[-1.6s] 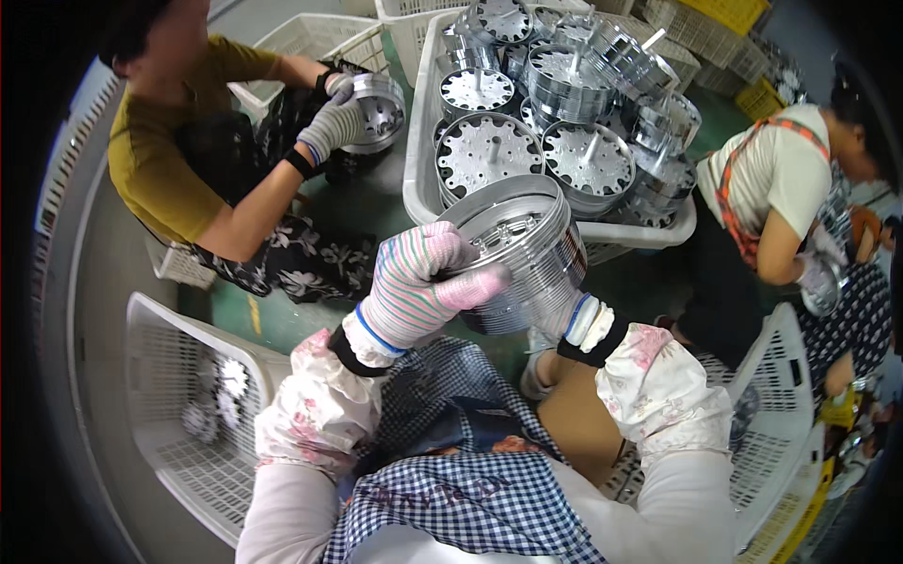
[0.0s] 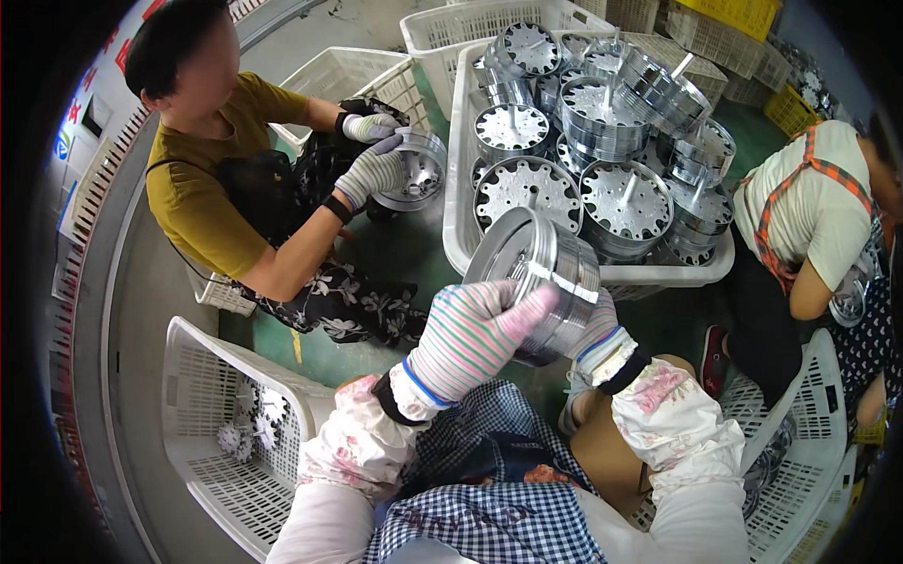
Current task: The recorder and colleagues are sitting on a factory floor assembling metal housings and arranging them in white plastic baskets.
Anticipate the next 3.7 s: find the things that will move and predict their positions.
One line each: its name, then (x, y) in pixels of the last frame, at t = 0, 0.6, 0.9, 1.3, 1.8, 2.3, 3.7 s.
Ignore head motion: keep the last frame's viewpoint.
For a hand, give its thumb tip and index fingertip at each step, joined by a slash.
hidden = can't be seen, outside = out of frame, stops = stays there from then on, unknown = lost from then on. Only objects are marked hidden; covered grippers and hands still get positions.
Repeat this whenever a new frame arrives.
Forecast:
pinned metal disc with shaft: (553, 289) (558, 257) (533, 281) (551, 281) (540, 286) (551, 257) (556, 346)
threaded metal housing ring: (562, 293) (569, 275) (542, 294) (562, 289) (551, 293) (568, 275) (553, 346)
smooth metal housing ring: (515, 271) (548, 243) (519, 266) (520, 258) (507, 260) (536, 246) (529, 242)
left hand: (551, 305)/(541, 319) (549, 344)/(535, 313) (565, 310)/(559, 284) (543, 311)/(532, 295) (541, 314)/(522, 293) (560, 303)/(545, 278) (548, 288)/(538, 280)
right hand: (572, 274)/(542, 260) (511, 264)/(496, 224) (498, 295)/(494, 246) (529, 293)/(530, 262) (536, 295)/(535, 274) (444, 292)/(434, 286) (583, 292)/(544, 283)

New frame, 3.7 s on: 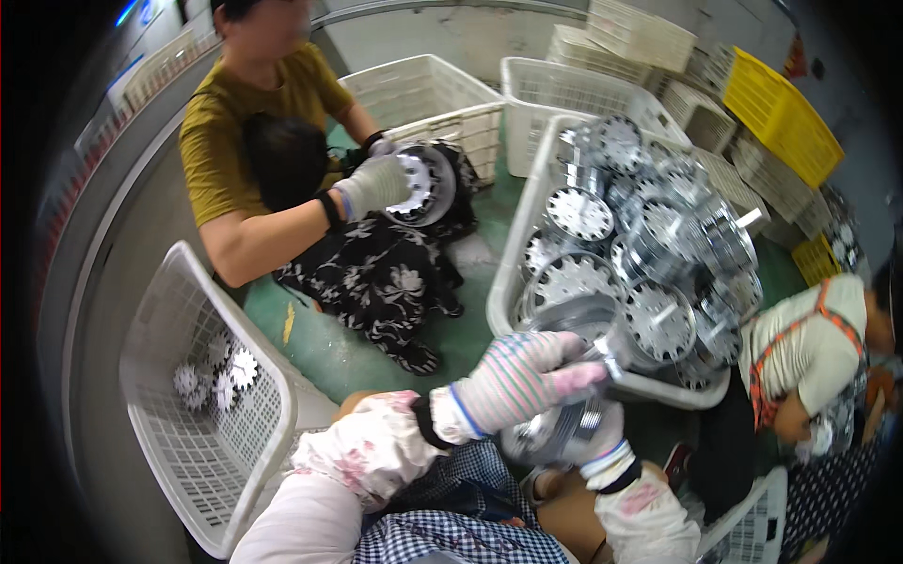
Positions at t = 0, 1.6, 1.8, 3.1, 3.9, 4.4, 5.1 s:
pinned metal disc with shaft: (553, 427) (585, 360) (586, 360) (526, 446) (586, 371) (581, 423) (694, 481)
threaded metal housing ring: (550, 427) (580, 368) (582, 363) (526, 446) (515, 384) (527, 358) hidden
left hand: (588, 388)/(574, 375) (583, 436)/(564, 411) (612, 414)/(578, 411) (522, 409)/(541, 373) (482, 338)/(498, 304) (515, 332)/(522, 305) (568, 465)/(606, 392)
right hand: (591, 388)/(561, 371) (539, 380)/(545, 346) (558, 368)/(568, 345) (541, 415)/(520, 402) (577, 357)/(560, 347) (603, 415)/(606, 415) (605, 551)/(605, 529)

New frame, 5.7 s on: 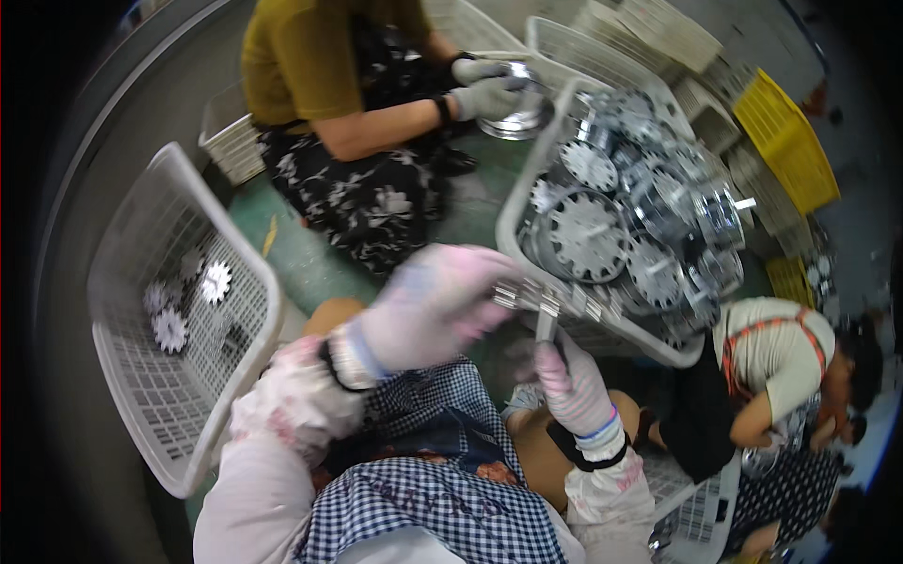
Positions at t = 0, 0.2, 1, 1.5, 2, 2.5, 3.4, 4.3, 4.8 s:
pinned metal disc with shaft: (550, 299) (318, 190) hidden hidden hidden hidden hidden hidden hidden
pinned metal disc with shaft: (586, 235) (586, 235) (640, 227) (616, 242) (566, 231) (605, 222) (588, 227) (600, 243) (594, 232)
smooth metal housing ring: hidden (591, 245) (612, 202) (591, 210) (562, 223) (596, 209) (576, 210) (577, 209) (562, 208)
threaded metal housing ring: (583, 238) (583, 238) (637, 222) (615, 237) (578, 241) (621, 230) (603, 231) (600, 237) (592, 226)
left hand: (495, 311)/(514, 269) (261, 242)/(262, 212) (557, 231)/(561, 192) (588, 230)/(583, 230) (596, 295)/(585, 272) (610, 263)/(601, 260) (586, 240)/(576, 242) (577, 229)/(568, 238) (567, 201)/(568, 203)
right hand: (543, 347)/(537, 331) (587, 312)/(587, 285) (668, 233)/(647, 224) (615, 275)/(617, 258) (634, 264)/(622, 264) (643, 260)/(636, 262) (604, 265)/(605, 268) (600, 261)/(607, 260) (570, 272)/(578, 270)

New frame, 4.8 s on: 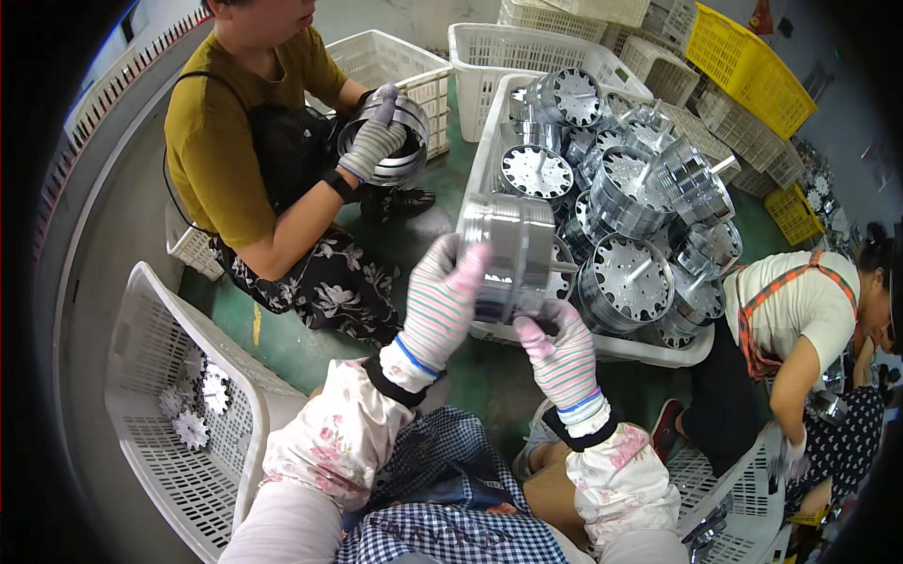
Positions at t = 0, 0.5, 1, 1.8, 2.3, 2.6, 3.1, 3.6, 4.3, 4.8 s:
pinned metal disc with shaft: (536, 265) (537, 271) (574, 281) (554, 267) (592, 266) (606, 272) (603, 262) (561, 341) (550, 316) (529, 367)
smooth metal housing ring: (485, 255) (488, 265) (523, 262) (495, 254) (499, 374) (580, 219) hidden hidden hidden hidden
threaded metal housing ring: (529, 262) (530, 269) (566, 278) (546, 264) (593, 270) (603, 271) (601, 262) (555, 352) (539, 320) (526, 366)
left hand: (486, 248)/(493, 246) (493, 258)/(497, 247) (534, 304)/(534, 299) (505, 287)/(507, 267) (501, 403)/(511, 385) (592, 231)/(602, 201) (585, 310)/(573, 272) (514, 411)/(513, 385) (567, 382)/(529, 378) (536, 365)/(536, 306)
right hand: (517, 322)/(532, 310) (526, 319)/(541, 311) (588, 304)/(587, 315) (547, 327)/(558, 323) (647, 287)/(631, 265) (649, 291)/(633, 277) (646, 279)/(618, 259) (537, 361)/(517, 322) (573, 317)/(540, 296) (523, 335)/(511, 294)

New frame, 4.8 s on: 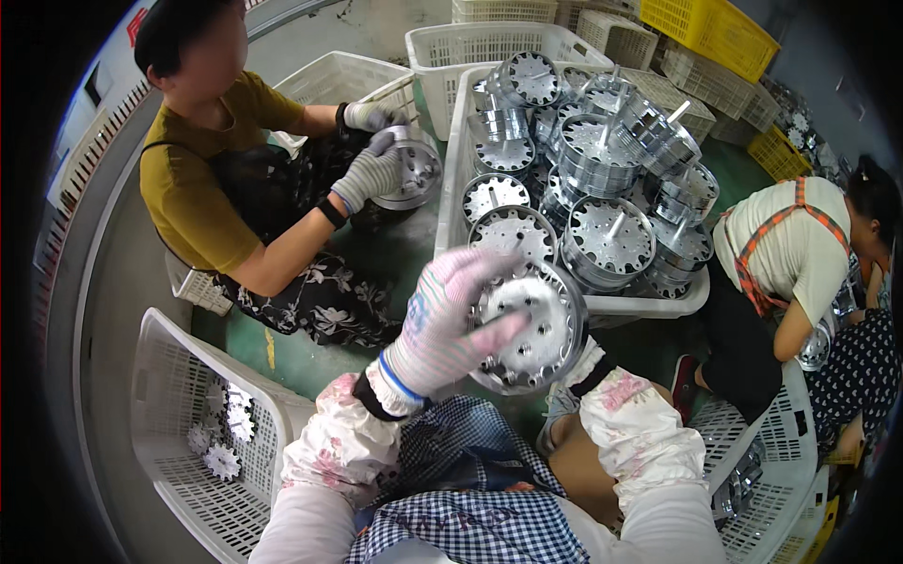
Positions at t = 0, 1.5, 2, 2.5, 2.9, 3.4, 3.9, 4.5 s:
pinned metal disc with shaft: (525, 327) (789, 458) (710, 428) (202, 368) hidden hidden hidden hidden
threaded metal housing ring: (522, 327) (747, 383) hidden hidden hidden hidden hidden hidden
pinned metal disc with shaft: hidden hidden hidden hidden (698, 194) (698, 194) (664, 128) (682, 132)
threaded metal housing ring: hidden hidden hidden hidden (695, 197) (695, 197) (671, 122) (678, 135)
left hand: (525, 318)/(514, 261) (557, 326)/(549, 270) (590, 444)/(639, 416) (213, 407)/(210, 391) (220, 360)/(240, 325) (473, 260)/(532, 261) (487, 261)/(525, 265) (502, 271)/(534, 275)
right hand: (518, 302)/(502, 266) (757, 484)/(784, 470) (738, 412)/(722, 380) (549, 359)/(541, 329) (634, 221)/(643, 204) (661, 195)/(663, 193) (685, 150)/(678, 159) (678, 133)/(692, 129)

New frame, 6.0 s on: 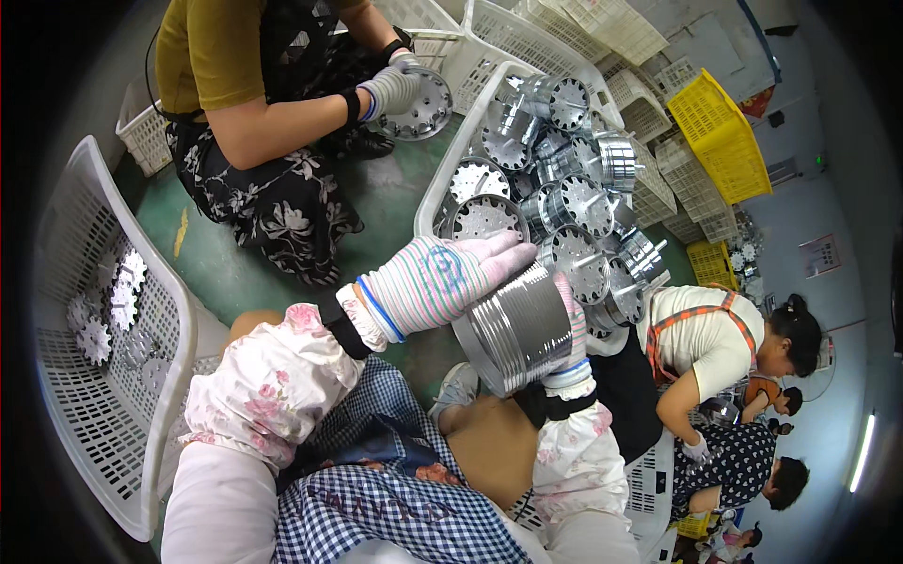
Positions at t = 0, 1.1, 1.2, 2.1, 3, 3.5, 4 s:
pinned metal disc with shaft: (543, 319) (428, 447) (426, 448) (431, 428) (414, 439) (469, 352) (436, 297)
threaded metal housing ring: (514, 330) (416, 456) (414, 456) (421, 437) (402, 443) (419, 401) (415, 397)
left hand: (492, 290)/(535, 247) (426, 403)/(416, 409) (423, 404)/(414, 409) (450, 432)/(455, 390) (434, 416)/(419, 388) (393, 383)/(397, 324) (416, 366)/(417, 338)
right hand: (559, 279)/(524, 286) (406, 412)/(392, 421) (404, 410)/(393, 421) (409, 383)/(400, 380) (478, 424)/(465, 414) (458, 361)/(456, 345) (474, 353)/(488, 298)

